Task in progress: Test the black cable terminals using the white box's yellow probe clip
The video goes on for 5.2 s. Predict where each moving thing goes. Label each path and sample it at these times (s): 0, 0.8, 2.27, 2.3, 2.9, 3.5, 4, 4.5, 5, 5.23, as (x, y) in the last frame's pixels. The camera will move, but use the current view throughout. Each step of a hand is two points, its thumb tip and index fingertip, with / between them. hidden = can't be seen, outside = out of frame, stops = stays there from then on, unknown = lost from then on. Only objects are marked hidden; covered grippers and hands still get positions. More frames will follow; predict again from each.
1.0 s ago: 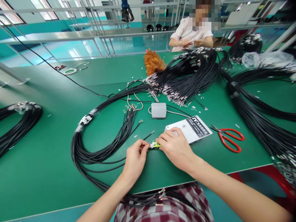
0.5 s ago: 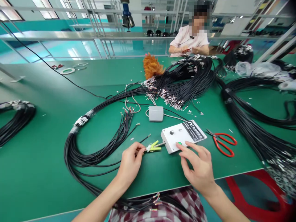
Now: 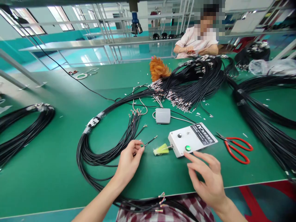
black cable with stripped end: (99, 179) (111, 117) hidden hidden hidden hidden hidden hidden hidden hidden
left hand: (143, 148)/(144, 146) (120, 116)/(117, 113) (166, 177)/(161, 182) (166, 177)/(161, 182) (167, 176)/(157, 179) (158, 174)/(157, 184) (161, 178)/(158, 186) (163, 172)/(153, 177) (162, 170)/(158, 168) (163, 165)/(160, 166)
right hand: (192, 164)/(188, 167) (187, 170)/(181, 168) (170, 169)/(167, 170) (171, 169)/(167, 170) (167, 171)/(165, 173) (163, 173)/(164, 174) (165, 178)/(164, 179) (159, 168)/(159, 172) (157, 169)/(158, 174) (159, 169)/(161, 177)

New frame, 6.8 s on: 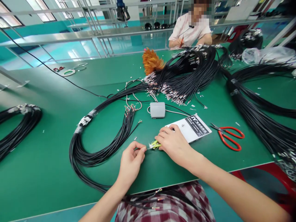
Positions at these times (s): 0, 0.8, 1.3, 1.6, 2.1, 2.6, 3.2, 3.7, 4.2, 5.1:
black cable with stripped end: (97, 184) (102, 181) (103, 181) (99, 187) (116, 172) (120, 126) stops
left hand: (147, 147)/(144, 151) (149, 145)/(149, 149) (149, 145)/(149, 149) (145, 146)/(144, 149) (125, 134)/(120, 128) (141, 166)/(144, 167) (153, 173)/(157, 178) (152, 168)/(155, 174) (149, 167)/(154, 159) (154, 167)/(152, 160)
right hand: (157, 143)/(159, 142) (159, 141)/(161, 145) (189, 151)/(185, 150) (187, 151)/(184, 153) (179, 168)/(173, 168) (178, 166)/(172, 166) (159, 164)/(156, 167) (154, 163)/(154, 166) (152, 166)/(153, 171) (153, 166)/(152, 171)

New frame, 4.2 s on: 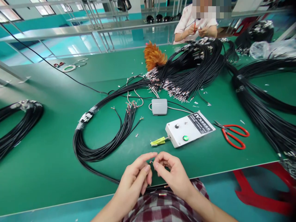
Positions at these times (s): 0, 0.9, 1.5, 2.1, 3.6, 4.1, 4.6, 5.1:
black cable with stripped end: (99, 175) (99, 177) (99, 178) (98, 180) (99, 178) (96, 180) stops
left hand: (150, 164)/(155, 157) (156, 165)/(154, 157) (149, 161)/(151, 167) (147, 151)/(146, 156) (145, 145)/(146, 150) (146, 150)/(146, 155) (147, 150)/(147, 155) (147, 148)/(147, 153)
right hand: (153, 163)/(155, 168) (154, 163)/(154, 168) (159, 160)/(157, 164) (162, 144)/(159, 141) (189, 147)/(188, 151) (169, 153)/(166, 149) (164, 141)/(161, 141) (162, 138)/(159, 139)

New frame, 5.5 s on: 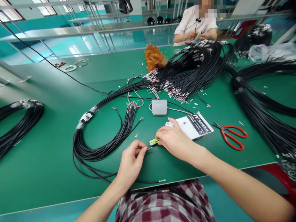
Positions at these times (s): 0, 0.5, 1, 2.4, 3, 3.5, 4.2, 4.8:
black cable with stripped end: (96, 178) (95, 178) (96, 175) (119, 123) hidden hidden hidden hidden
black cable with stripped end: hidden hidden hidden (125, 165) (111, 166) (109, 168) (106, 170) (107, 170)
left hand: (147, 148)/(146, 152) (146, 144)/(146, 148) (148, 141)/(149, 146) (118, 113)/(118, 110) (154, 158)/(157, 159) (159, 167)/(163, 171) (156, 162)/(161, 167) (155, 161)/(159, 157)
right hand: (160, 139)/(159, 142) (160, 137)/(161, 141) (159, 140)/(160, 140) (173, 166)/(168, 161) (171, 163)/(169, 162) (167, 184)/(166, 188) (159, 158)/(161, 158) (156, 159)/(158, 165)

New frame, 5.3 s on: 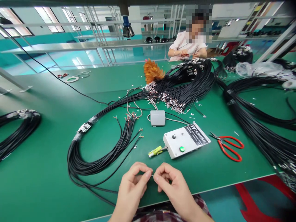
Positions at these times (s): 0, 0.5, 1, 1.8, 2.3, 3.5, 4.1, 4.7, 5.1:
black cable with stripped end: (101, 189) (100, 189) (97, 192) (99, 187) (99, 186) (108, 146) (116, 137) stops
black cable with stripped end: (118, 168) (118, 168) (118, 168) (118, 168) (118, 168) (118, 168) (116, 179) (121, 184) (121, 182)
left hand: (152, 170)/(152, 177) (151, 170)/(152, 179) (146, 160)/(146, 166) (147, 153)/(148, 159) (146, 153)/(148, 159) (111, 125)/(105, 127) (157, 181)/(162, 185) (163, 181)/(165, 190) (163, 178)/(163, 186)
right hand: (152, 174)/(156, 182) (156, 174)/(155, 170) (159, 150)/(157, 149) (158, 153)/(159, 150) (189, 160)/(185, 160) (185, 172)/(179, 171) (186, 174)/(180, 173) (168, 177)/(167, 176) (168, 174)/(165, 177)

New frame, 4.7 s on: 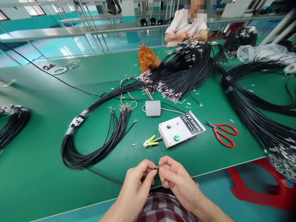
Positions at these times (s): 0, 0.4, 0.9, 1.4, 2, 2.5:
black cable with stripped end: (105, 177) (105, 176) (103, 178) (96, 183) (94, 185) (89, 187)
left hand: (157, 169)/(158, 177) (156, 167)/(157, 174) (154, 166)/(154, 166) (148, 163)/(149, 171) (146, 162)/(148, 172) (141, 154)/(142, 160)
right hand: (160, 166)/(160, 165) (161, 163)/(158, 165) (152, 164)/(155, 170) (152, 169)/(153, 165) (154, 164)/(156, 166) (153, 146)/(151, 141)

